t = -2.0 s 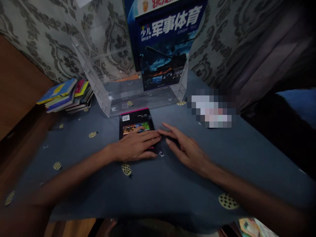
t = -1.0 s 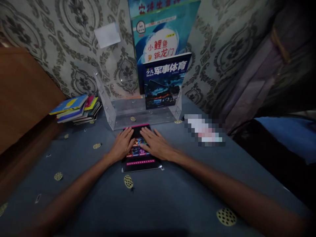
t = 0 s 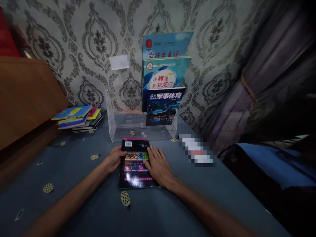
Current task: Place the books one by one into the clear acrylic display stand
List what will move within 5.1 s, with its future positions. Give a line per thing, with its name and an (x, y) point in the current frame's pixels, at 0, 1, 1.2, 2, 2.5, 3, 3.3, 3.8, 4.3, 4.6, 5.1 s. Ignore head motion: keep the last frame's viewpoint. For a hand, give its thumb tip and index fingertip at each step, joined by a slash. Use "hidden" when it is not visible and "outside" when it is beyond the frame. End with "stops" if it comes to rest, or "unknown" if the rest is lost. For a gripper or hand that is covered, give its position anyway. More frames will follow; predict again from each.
black book with pink trim: (138, 163) (147, 140) (147, 140) (167, 96) (169, 100) (167, 104) (164, 106) stops
left hand: (129, 152)/(128, 147) (136, 144)/(133, 133) (138, 147)/(134, 134) (148, 106)/(140, 91) (149, 109)/(148, 99) (149, 112)/(150, 107) (150, 112)/(146, 108) (150, 112)/(148, 109) stops
right hand: (144, 160)/(146, 148) (159, 145)/(160, 148) (159, 145)/(160, 147) (176, 102)/(177, 99) (176, 105)/(176, 100) (173, 108)/(177, 108) (174, 110)/(174, 106) (176, 109)/(173, 108) (177, 109)/(173, 109) (176, 110)/(173, 109) (179, 113)/(175, 109)

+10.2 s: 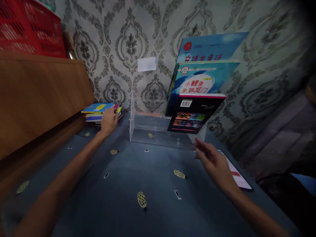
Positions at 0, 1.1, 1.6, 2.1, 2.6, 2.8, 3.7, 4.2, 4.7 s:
blue book with yellow label: (99, 107) (102, 110) (109, 150) (110, 160) (111, 170) (126, 176) (168, 176) stops
left hand: (118, 113)/(118, 111) (108, 118)/(106, 117) (102, 171)/(107, 160) unknown
right hand: (194, 149)/(193, 139) (165, 172)/(157, 166) (164, 172)/(156, 167) (164, 174)/(157, 169) (164, 176)/(157, 170) (161, 178)/(157, 165) (170, 160)/(166, 152) (170, 160)/(166, 153) (167, 162)/(162, 154)

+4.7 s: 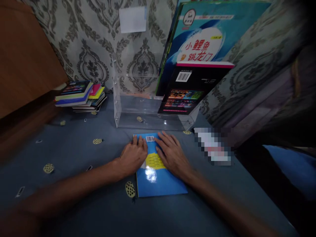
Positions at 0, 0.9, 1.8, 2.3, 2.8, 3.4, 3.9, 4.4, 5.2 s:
blue book with yellow label: (157, 163) (157, 164) (157, 164) (157, 165) (152, 152) stops
left hand: (139, 149)/(144, 140) (140, 148)/(144, 139) (143, 147)/(150, 138) (152, 141)/(158, 138) (156, 140)/(163, 137) (162, 143)/(165, 138) (162, 149)/(167, 146) (163, 154)/(169, 151) (159, 145)/(166, 143)
right hand: (157, 147)/(152, 139) (146, 146)/(141, 137) (153, 145)/(152, 134) (159, 145)/(155, 133) (166, 148)/(159, 137) (170, 156)/(162, 145) (175, 154)/(165, 148) (175, 157)/(166, 149) (175, 168)/(166, 158)

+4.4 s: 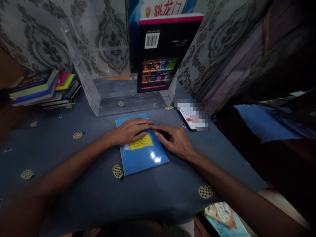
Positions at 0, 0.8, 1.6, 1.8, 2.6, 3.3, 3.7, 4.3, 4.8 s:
blue book with yellow label: (140, 143) (140, 143) (140, 143) (140, 143) (140, 143) (140, 143) (140, 143) (140, 143) (132, 134)
left hand: (146, 133)/(152, 129) (142, 125)/(149, 122) (146, 142)/(154, 137) (147, 143)/(154, 138) (152, 157)/(164, 151) (142, 169)/(149, 158) (117, 173)/(124, 164) (114, 173)/(120, 168) (114, 172)/(123, 163)
right hand: (156, 133)/(148, 128) (157, 142)/(148, 136) (160, 148)/(152, 145) (160, 147)/(151, 146) (164, 152)/(158, 156) (164, 152)/(159, 158) (163, 151)/(159, 156) (126, 191)/(117, 166) (153, 173)/(146, 154)

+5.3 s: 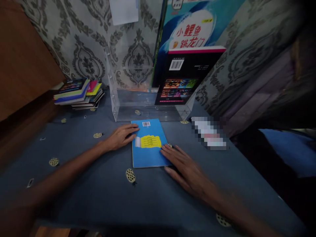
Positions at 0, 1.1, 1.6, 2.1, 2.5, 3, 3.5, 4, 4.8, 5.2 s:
blue book with yellow label: (149, 142) (151, 167) (153, 202) (146, 180) (137, 152) (136, 153) stops
left hand: (136, 135)/(140, 129) (136, 155)/(143, 146) (133, 186)/(144, 173) (135, 167)/(146, 157) (146, 142)/(142, 138) (161, 155)/(156, 144) (159, 149)/(154, 148) (160, 149)/(154, 149) (159, 147)/(153, 151) (160, 150)/(153, 152)
right hand: (166, 168)/(159, 149) (157, 159)/(155, 144) (163, 208)/(158, 178) (157, 184)/(157, 163) (159, 140)/(153, 134) (172, 135)/(163, 129) (175, 136)/(166, 130) (176, 135)/(167, 129) (177, 136)/(167, 130) (172, 141)/(163, 136)

